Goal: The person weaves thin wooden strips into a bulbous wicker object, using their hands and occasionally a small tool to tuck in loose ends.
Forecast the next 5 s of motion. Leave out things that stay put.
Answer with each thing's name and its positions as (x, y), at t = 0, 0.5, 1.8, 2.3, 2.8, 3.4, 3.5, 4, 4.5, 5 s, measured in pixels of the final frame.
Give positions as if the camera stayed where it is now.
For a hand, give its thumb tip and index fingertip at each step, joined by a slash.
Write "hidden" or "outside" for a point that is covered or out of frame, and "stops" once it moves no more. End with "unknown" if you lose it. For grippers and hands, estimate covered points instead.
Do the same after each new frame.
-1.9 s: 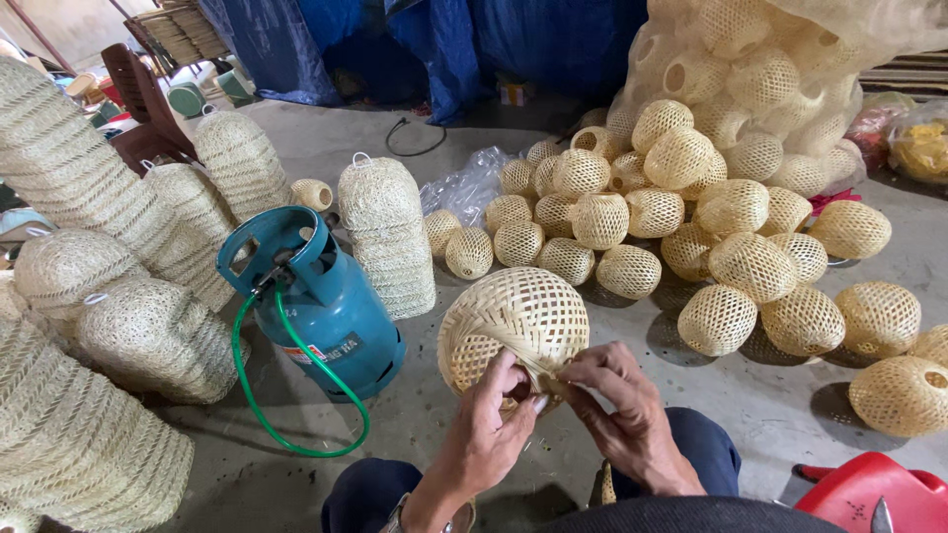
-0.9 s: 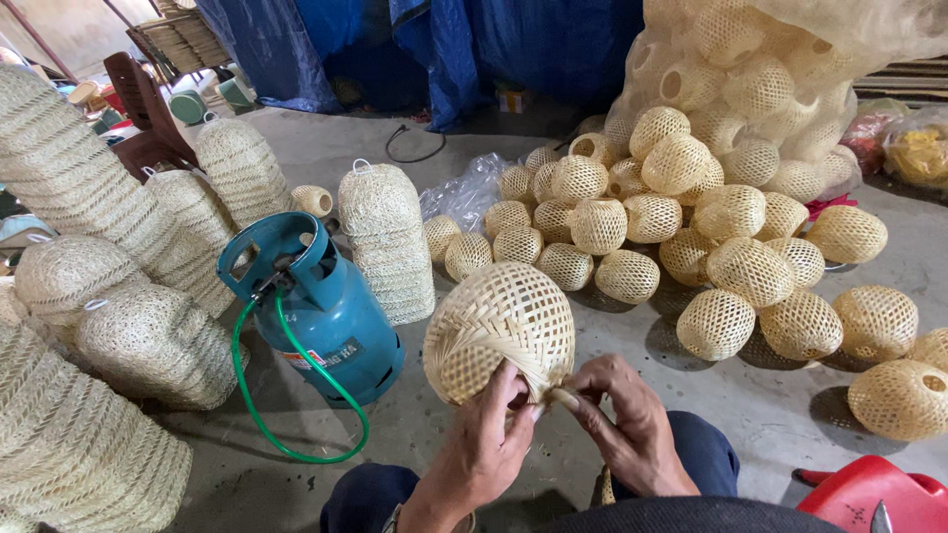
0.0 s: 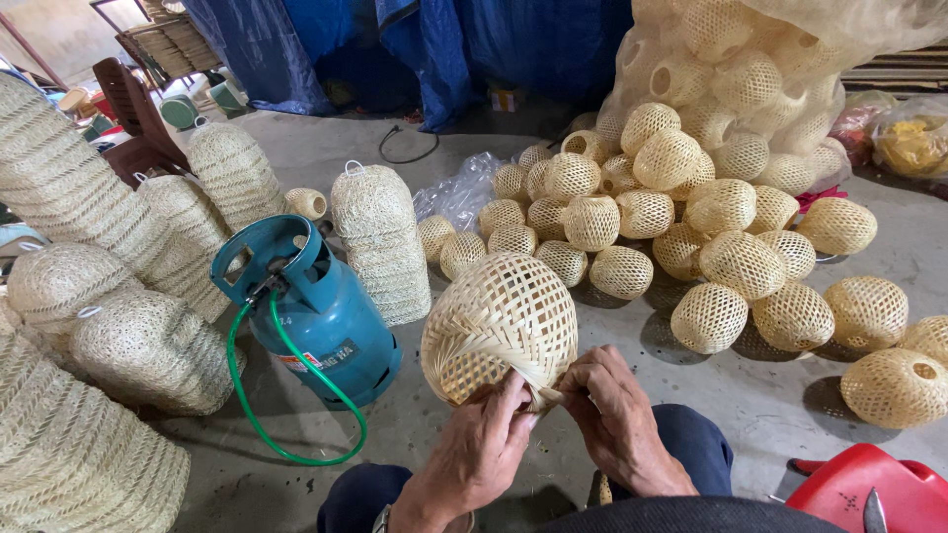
bulbous woven bamboo lampshade: (499, 332) (506, 355) (536, 374) (515, 357) (496, 350) (530, 374) (529, 370) (539, 364) (534, 363) (519, 365)
left hand: (530, 424)/(521, 360) (518, 416)/(510, 350) (504, 372)/(521, 357) (515, 370)/(519, 357) (512, 384)/(510, 364) (508, 377)/(508, 352) (519, 387)/(510, 350) (523, 385)/(518, 347) (508, 377)/(520, 352) (529, 425)/(519, 348)
right hand: (560, 396)/(568, 389) (598, 364)/(600, 364) (612, 327)/(587, 332) (605, 367)/(605, 340) (527, 441)/(538, 384) (593, 382)/(613, 319) (591, 378)/(610, 322) (600, 372)/(617, 321) (603, 373)/(603, 338) (598, 392)/(605, 340)

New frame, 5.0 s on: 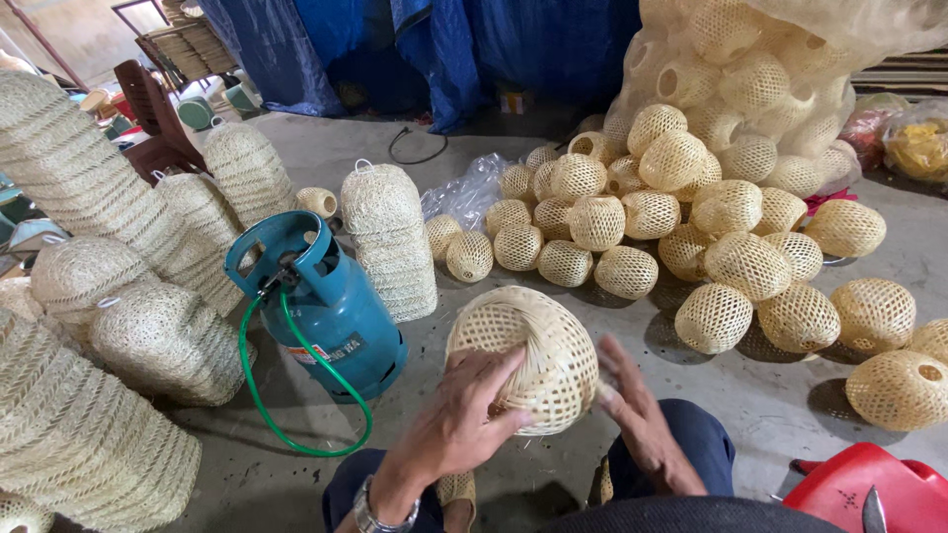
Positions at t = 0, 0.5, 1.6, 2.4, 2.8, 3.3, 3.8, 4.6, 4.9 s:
bulbous woven bamboo lampshade: (521, 360) (548, 363) (540, 370) (555, 382) (535, 406) (526, 406) (526, 399) (544, 360) (549, 359)
left hand: (531, 419)/(522, 343) (553, 432)/(485, 315) (547, 440)/(461, 314) (543, 472)/(473, 331) (513, 492)/(467, 335) (545, 497)/(499, 386) (523, 502)/(481, 403) (507, 442)/(494, 383) (561, 477)/(552, 426)
right hand: (601, 389)/(609, 338) (597, 423)/(610, 306) (580, 422)/(602, 312) (597, 471)/(602, 320) (560, 488)/(578, 317) (586, 434)/(557, 349) (568, 445)/(561, 336) (586, 380)/(613, 322) (596, 365)/(619, 323)

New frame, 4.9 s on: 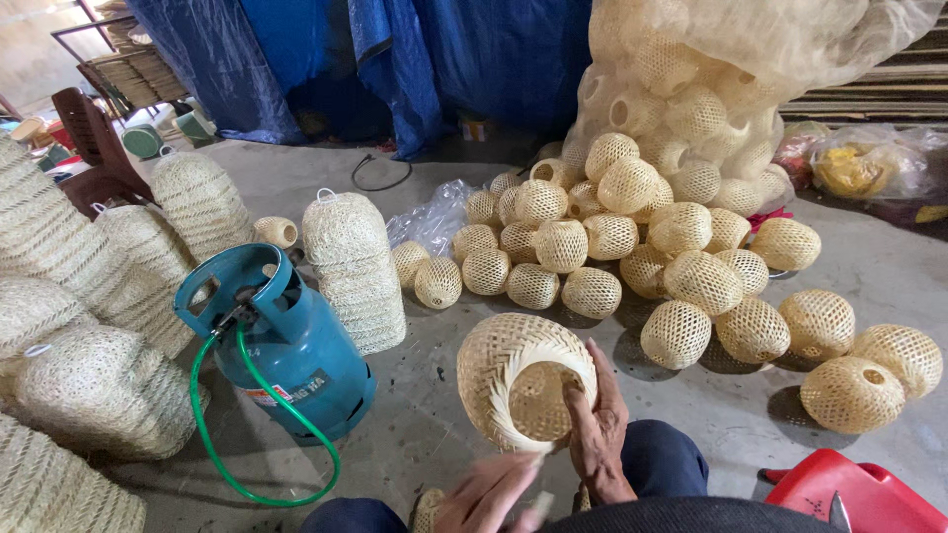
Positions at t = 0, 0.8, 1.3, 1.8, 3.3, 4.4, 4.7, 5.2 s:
bulbous woven bamboo lampshade: (526, 383) (493, 366) (459, 354) (450, 352) (431, 359) (440, 360) (439, 363) (440, 369)
left hand: (541, 505)/(531, 452) (483, 385)/(502, 369) (497, 421)/(505, 405) (496, 431)/(502, 406) (489, 427)/(491, 404) (472, 420)/(479, 401) (463, 416)/(479, 396) (465, 417)/(476, 391)
right hand: (572, 387)/(592, 344) (537, 454)/(563, 390) (532, 442)/(538, 423) (531, 427)/(536, 433) (522, 428)/(517, 401) (512, 429)/(512, 393) (505, 436)/(509, 406) (503, 435)/(511, 411)

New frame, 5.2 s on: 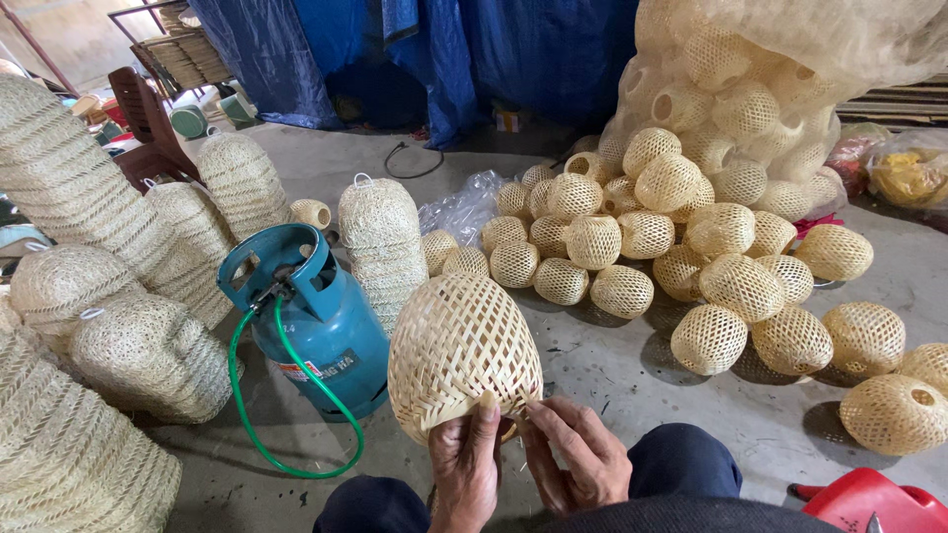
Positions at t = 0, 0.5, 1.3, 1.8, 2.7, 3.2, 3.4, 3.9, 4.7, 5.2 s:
bulbous woven bamboo lampshade: (465, 357) (463, 358) (477, 362) (486, 369) (486, 356) (475, 348) (467, 343) (489, 352) (486, 351) (489, 357)
left hand: (488, 406)/(500, 381) (496, 407)/(509, 391) (492, 409)/(508, 392) (502, 410)/(516, 401) (495, 384)/(513, 382) (488, 375)/(507, 368) (479, 377)/(494, 361) (464, 369)/(487, 364) (485, 375)/(493, 367) (484, 383)/(494, 375)
right hand: (526, 426)/(536, 402) (529, 411)/(541, 402) (527, 424)/(545, 417) (532, 415)/(550, 410) (522, 390)/(531, 365) (516, 386)/(521, 356) (510, 394)/(515, 358) (529, 414)/(579, 324) (543, 401)/(541, 364) (547, 419)/(535, 381)

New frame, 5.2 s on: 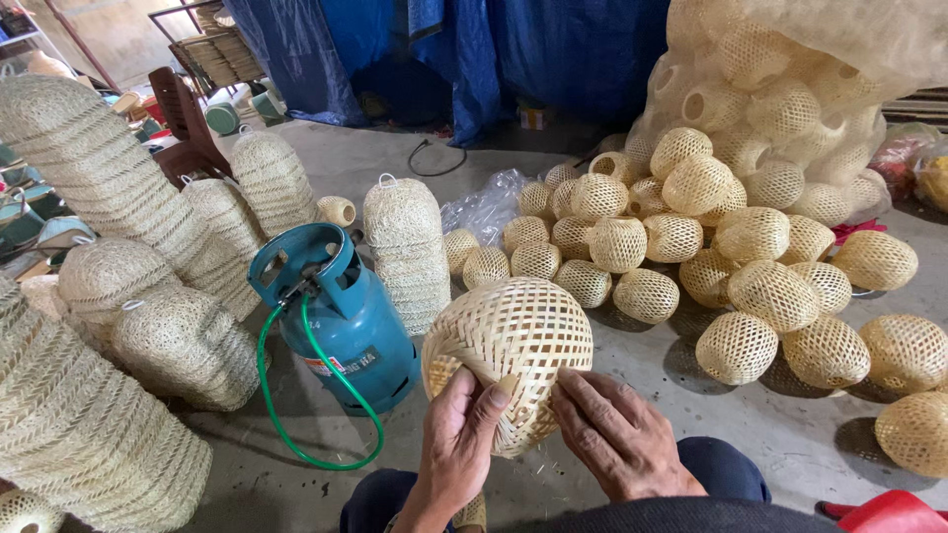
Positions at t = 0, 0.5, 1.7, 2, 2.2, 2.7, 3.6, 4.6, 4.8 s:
bulbous woven bamboo lampshade: (507, 364) (490, 351) (507, 362) (511, 362) (511, 363) (508, 363) (500, 364) (508, 374) (521, 378)
left hand: (500, 389)/(510, 382) (514, 393)/(512, 383) (501, 450)/(517, 369) (514, 445)/(519, 380) (518, 445)/(522, 381) (522, 442)/(528, 387) (522, 433)/(524, 389) (517, 437)/(522, 379) (502, 414)/(508, 367)
right hand: (564, 429)/(553, 390) (569, 433)/(555, 400) (560, 447)/(554, 410) (562, 449)/(555, 409) (559, 451)/(555, 411) (560, 441)/(558, 412) (555, 430)/(560, 408) (556, 438)/(562, 419) (568, 432)/(581, 409)

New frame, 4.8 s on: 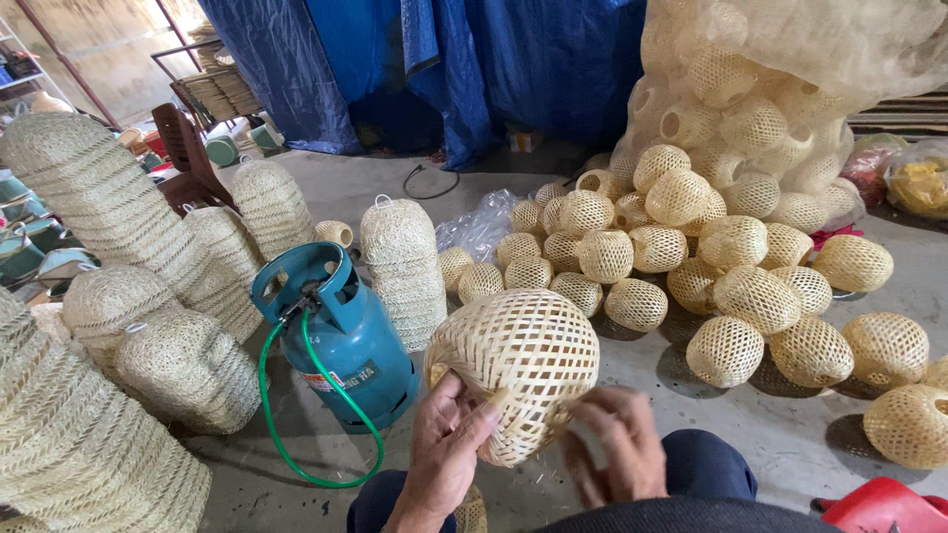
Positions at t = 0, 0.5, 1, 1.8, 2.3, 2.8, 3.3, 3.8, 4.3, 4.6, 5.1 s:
bulbous woven bamboo lampshade: (511, 375) (513, 383) (513, 390) (512, 393) (512, 396) (515, 397) (524, 406) (517, 393) (518, 392) (517, 387) (519, 384)
left hand: (493, 408)/(499, 365) (498, 409)/(506, 375) (502, 413)/(507, 376) (499, 424)/(501, 398) (496, 427)/(498, 389) (498, 431)/(500, 389) (505, 431)/(501, 382) (506, 432)/(501, 382) (504, 426)/(499, 370) (505, 423)/(501, 375) (508, 425)/(502, 387)
right hand: (559, 427)/(570, 404) (555, 442)/(601, 362) (555, 448)/(595, 371) (561, 433)/(561, 401) (557, 431)/(559, 404) (558, 435)/(560, 406) (560, 430)/(563, 403) (567, 433)/(565, 406) (562, 432)/(560, 401) (561, 438)/(558, 407) (554, 448)/(558, 415)

